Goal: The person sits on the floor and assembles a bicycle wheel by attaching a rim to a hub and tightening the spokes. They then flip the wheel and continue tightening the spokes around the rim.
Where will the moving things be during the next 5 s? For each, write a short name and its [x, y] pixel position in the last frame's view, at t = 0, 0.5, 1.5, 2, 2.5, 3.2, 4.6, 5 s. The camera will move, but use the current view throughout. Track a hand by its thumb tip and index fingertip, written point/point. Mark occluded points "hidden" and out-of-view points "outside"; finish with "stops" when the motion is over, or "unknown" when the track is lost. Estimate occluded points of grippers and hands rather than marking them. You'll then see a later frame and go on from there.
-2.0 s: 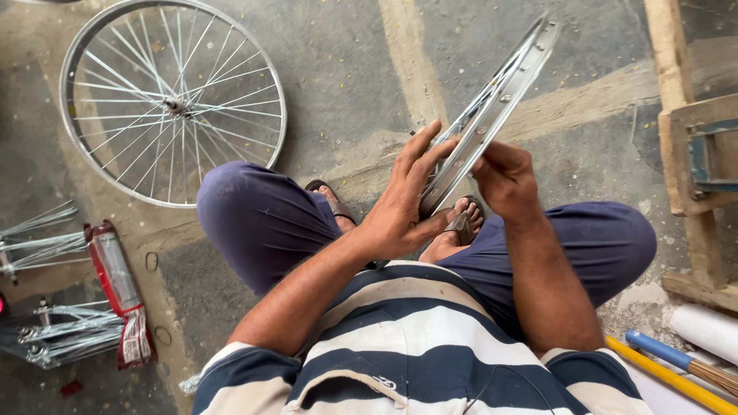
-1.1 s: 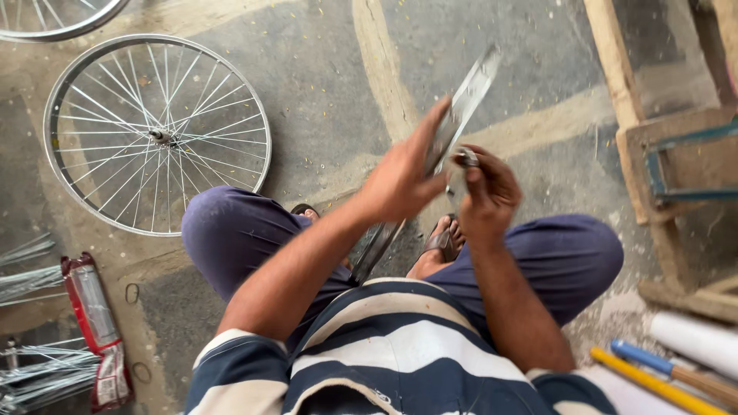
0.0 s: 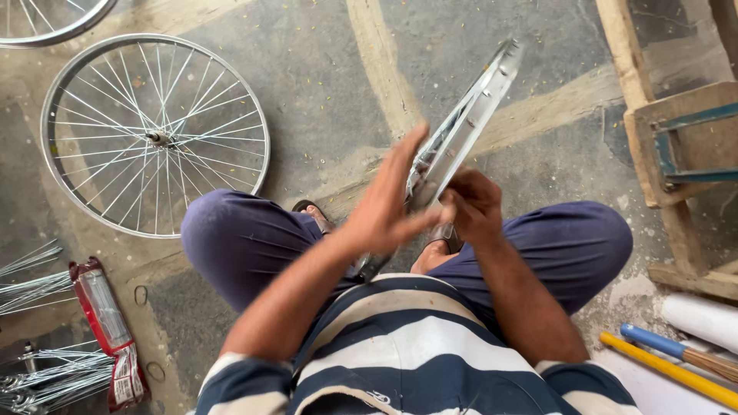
silver spoked bicycle wheel: [455, 144] [456, 137] [461, 138] [465, 134] [465, 139] [466, 134] [464, 139] [469, 135]
left hand: [450, 212]/[420, 119] [418, 226]/[429, 153] [428, 225]/[425, 141] [432, 227]/[418, 137] [435, 227]/[421, 138] stops
right hand: [442, 184]/[440, 180] [444, 181]/[447, 168] [443, 172]/[452, 163] [448, 178]/[455, 140] [430, 154]/[463, 171] [454, 160]/[445, 136] [446, 173]/[451, 159] [440, 182]/[441, 156]

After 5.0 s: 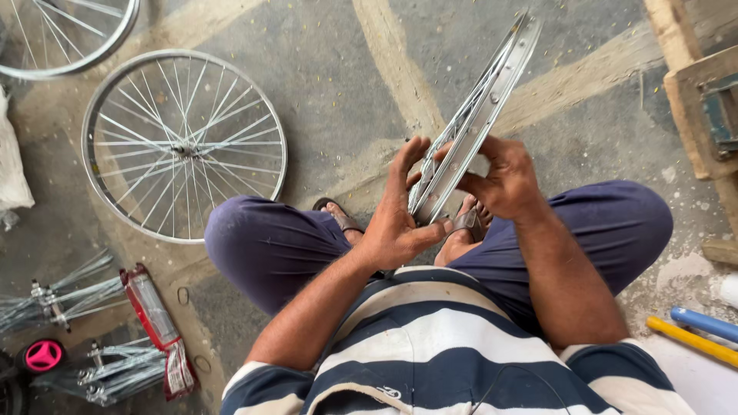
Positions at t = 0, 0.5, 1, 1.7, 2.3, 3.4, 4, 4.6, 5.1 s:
silver spoked bicycle wheel: [467, 129] [462, 133] [478, 122] [481, 132] [479, 130] [470, 128] [437, 143] [454, 133] [459, 132]
left hand: [445, 226]/[411, 139] [480, 187]/[437, 81] [452, 206]/[441, 141] [279, 368]/[296, 304] [344, 360]/[352, 353] [473, 220]/[432, 124] [462, 159]/[440, 76] [456, 214]/[423, 138] [452, 218]/[416, 140]
right hand: [443, 180]/[442, 153] [466, 175]/[459, 154] [461, 160]/[454, 146] [457, 181]/[461, 153] [451, 183]/[454, 144] [444, 167]/[450, 145] [457, 157]/[453, 145] [460, 170]/[442, 146] [440, 165]/[436, 149]

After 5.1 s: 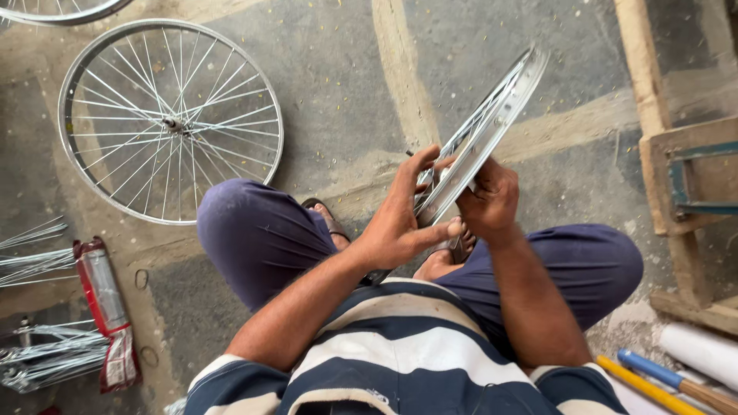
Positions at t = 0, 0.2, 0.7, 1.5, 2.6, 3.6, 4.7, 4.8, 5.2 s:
silver spoked bicycle wheel: [473, 146] [473, 143] [460, 148] [450, 153] [454, 152] [459, 151] [468, 154] [466, 148] [449, 158]
small metal spoke wrench: hidden [469, 187] [469, 178] [468, 163] hidden [466, 184] hidden hidden [468, 197]
left hand: [456, 230]/[430, 148] [459, 229]/[436, 146] [434, 225]/[424, 132] [449, 198]/[444, 111] [458, 184]/[450, 106] [430, 238]/[414, 159] [434, 242]/[411, 159] [436, 238]/[410, 158] [478, 173]/[465, 81]
right hand: [447, 177]/[446, 160] [440, 172]/[458, 166] [451, 190]/[443, 149] [478, 177]/[479, 164] [446, 189]/[446, 163] [436, 174]/[446, 164] [468, 197]/[448, 161] [463, 193]/[444, 164] [447, 187]/[461, 168]

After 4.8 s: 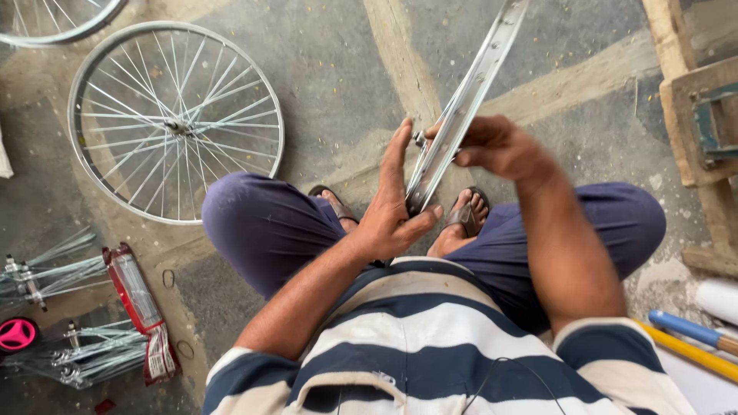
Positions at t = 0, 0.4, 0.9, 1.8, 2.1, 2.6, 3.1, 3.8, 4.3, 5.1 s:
silver spoked bicycle wheel: [459, 115] [444, 128] [461, 120] [446, 131] [461, 127] [457, 132] [464, 132] [465, 122] [446, 147] [437, 148]
small metal spoke wrench: hidden [467, 166] [463, 158] [455, 143] [457, 151] [461, 165] hidden hidden hidden [449, 178]
left hand: [437, 211]/[402, 131] [472, 139]/[451, 44] [436, 211]/[413, 130] [439, 172]/[427, 88] [435, 213]/[428, 137] [447, 208]/[423, 128] [439, 203]/[443, 135] [433, 208]/[420, 135] [463, 185]/[438, 109] [455, 193]/[430, 123]
right hand: [461, 162]/[439, 134] [446, 159]/[457, 137] [471, 144]/[448, 127] [467, 151]/[472, 135] [462, 143]/[449, 129] [438, 162]/[448, 146] [474, 141]/[474, 125] [463, 153]/[457, 124] [461, 162]/[459, 144] [435, 173]/[450, 154]

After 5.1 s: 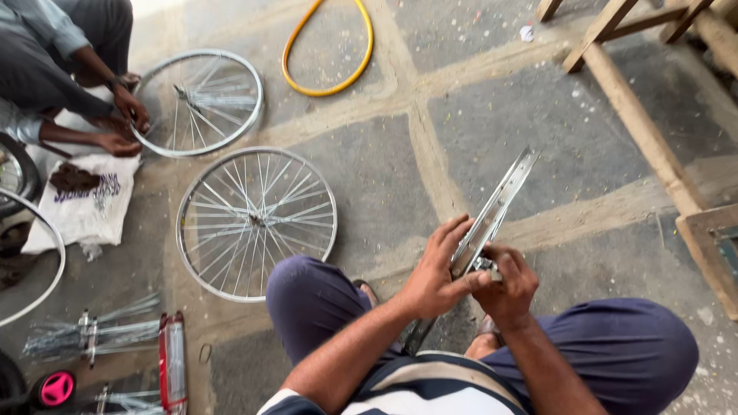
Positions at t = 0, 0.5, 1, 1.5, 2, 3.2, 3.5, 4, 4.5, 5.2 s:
silver spoked bicycle wheel: [475, 240] [492, 221] [490, 213] [500, 217] [493, 227] [495, 223] [482, 226] [486, 222] [485, 219] [494, 226]
small metal spoke wrench: [485, 267] hidden hidden hidden [498, 254] [496, 254] [486, 239] [496, 229] hidden hidden
left hand: [488, 279]/[471, 219] [467, 304]/[467, 268] [463, 303]/[462, 269] [463, 309]/[465, 273] [465, 303]/[453, 249] [472, 300]/[458, 232] [486, 261]/[478, 197] [454, 295]/[455, 230] [453, 299]/[444, 228] [455, 308]/[451, 236]
right hand: [473, 262]/[487, 247] [490, 249]/[500, 230] [494, 228]/[478, 210] [491, 240]/[476, 209] [475, 252]/[491, 235] [473, 254]/[483, 239] [495, 243]/[492, 232] [497, 243]/[501, 229] [489, 236]/[478, 215] [498, 248]/[487, 224]

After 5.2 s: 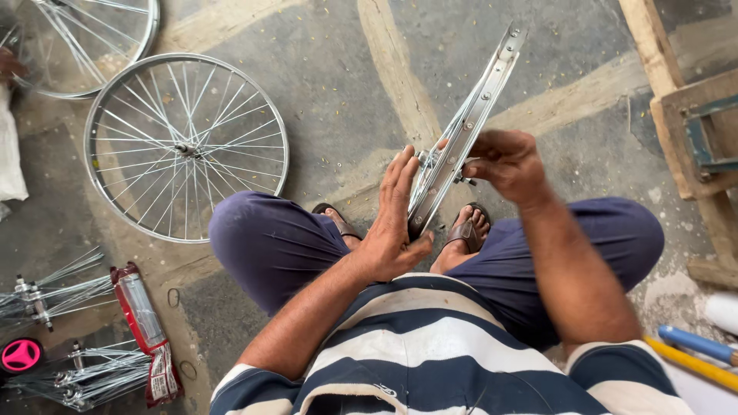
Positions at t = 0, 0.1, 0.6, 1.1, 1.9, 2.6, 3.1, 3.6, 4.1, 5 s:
silver spoked bicycle wheel: [459, 141] [461, 138] [435, 143] [457, 138] [452, 142] [452, 143] [453, 133] [477, 125] [424, 131] [424, 129]
small metal spoke wrench: hidden hidden [445, 164] [466, 170] hidden hidden hidden hidden hidden hidden
left hand: [423, 236]/[411, 159] [421, 237]/[413, 158] [444, 196]/[410, 111] [425, 221]/[421, 145] [430, 222]/[423, 170] [424, 132]/[418, 118] [412, 118]/[413, 138] [414, 115]/[412, 123] [389, 122]/[395, 141] [385, 119]/[394, 138]
right hand: [464, 165]/[451, 139] [469, 167]/[442, 142] [428, 172]/[440, 143] [454, 172]/[460, 159] [448, 171]/[450, 154] [469, 136]/[461, 133] [471, 109]/[462, 111] [480, 102]/[471, 112] [453, 114]/[453, 132] [450, 114]/[451, 135]

